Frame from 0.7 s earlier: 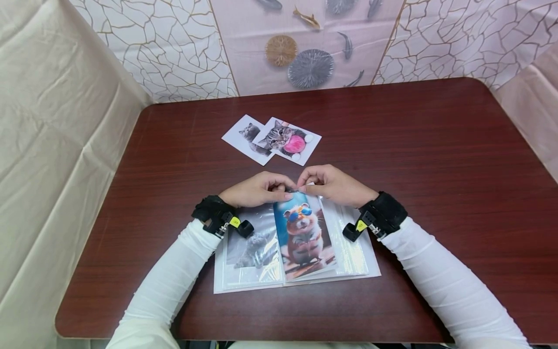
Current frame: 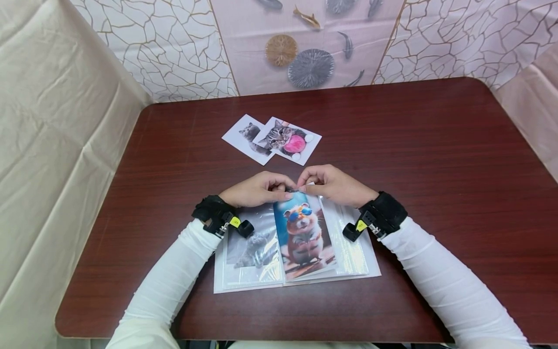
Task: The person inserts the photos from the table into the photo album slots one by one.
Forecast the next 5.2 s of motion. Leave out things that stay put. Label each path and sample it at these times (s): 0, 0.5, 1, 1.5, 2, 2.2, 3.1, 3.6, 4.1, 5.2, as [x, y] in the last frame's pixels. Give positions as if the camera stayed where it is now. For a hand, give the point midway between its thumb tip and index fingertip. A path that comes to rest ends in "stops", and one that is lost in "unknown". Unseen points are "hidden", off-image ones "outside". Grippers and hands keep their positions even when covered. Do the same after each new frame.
left hand: [300, 194] [300, 195] [301, 195] [300, 195] [300, 195] [300, 195] [300, 195] [300, 195] [300, 195] [288, 188]
right hand: [305, 189] [305, 189] [304, 190] [303, 191] [303, 191] [303, 191] [303, 191] [303, 191] [303, 191] [305, 171]

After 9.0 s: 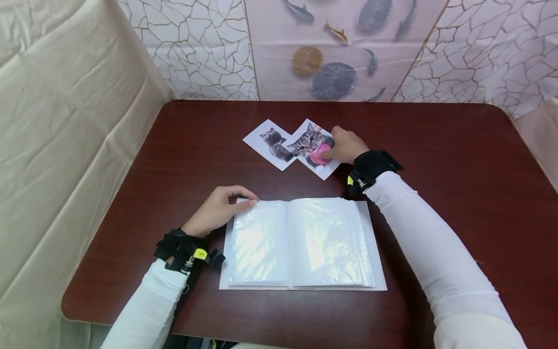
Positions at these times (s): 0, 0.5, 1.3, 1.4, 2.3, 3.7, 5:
photo of tabby cat with pink ball: [315, 147] [314, 144] [290, 159] [288, 160] [285, 166] [284, 166] [273, 147]
right hand: [330, 147] [332, 138] [311, 152] [309, 154] [305, 159] [304, 159] [300, 160]

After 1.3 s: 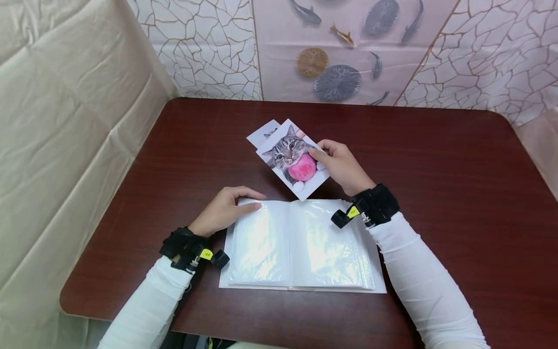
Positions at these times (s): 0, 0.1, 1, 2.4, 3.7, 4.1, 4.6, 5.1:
photo of tabby cat with pink ball: [294, 159] [292, 160] [289, 166] [288, 166] [277, 147] [271, 151] [270, 154] [267, 158]
right hand: [315, 153] [313, 155] [308, 160] [308, 160] [304, 161] [300, 165] [297, 170] [296, 173]

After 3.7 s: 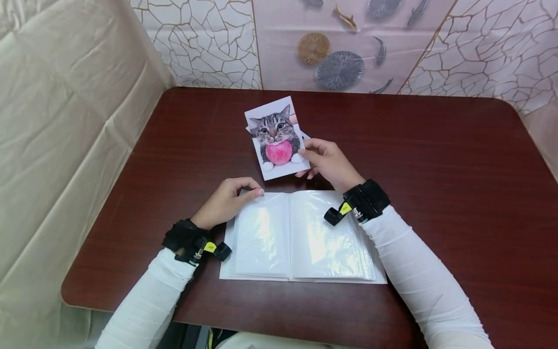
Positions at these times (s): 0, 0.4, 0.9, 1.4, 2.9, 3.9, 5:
photo of tabby cat with pink ball: [277, 139] [271, 143] [270, 145] [266, 150] [262, 160] [266, 161] [264, 166]
left hand: [269, 194] [262, 189] [261, 192] [261, 189] [254, 178] [256, 179] [261, 178]
right hand: [305, 152] [301, 157] [298, 161] [297, 165] [291, 179] [290, 184] [290, 146]

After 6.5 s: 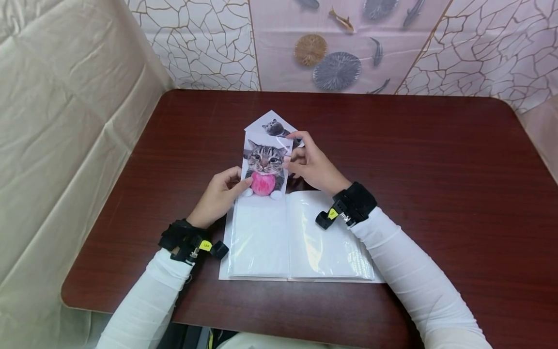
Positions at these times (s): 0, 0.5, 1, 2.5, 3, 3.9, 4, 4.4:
photo of tabby cat with pink ball: [265, 171] [265, 177] [262, 186] [260, 212] [260, 227] [260, 233] stops
left hand: [255, 183] [261, 180] [261, 179] [261, 179] [265, 187] [265, 189] [265, 188] [257, 172]
right hand: [291, 150] [287, 153] [283, 160] [280, 179] [281, 189] [286, 191] [287, 192] [300, 195]

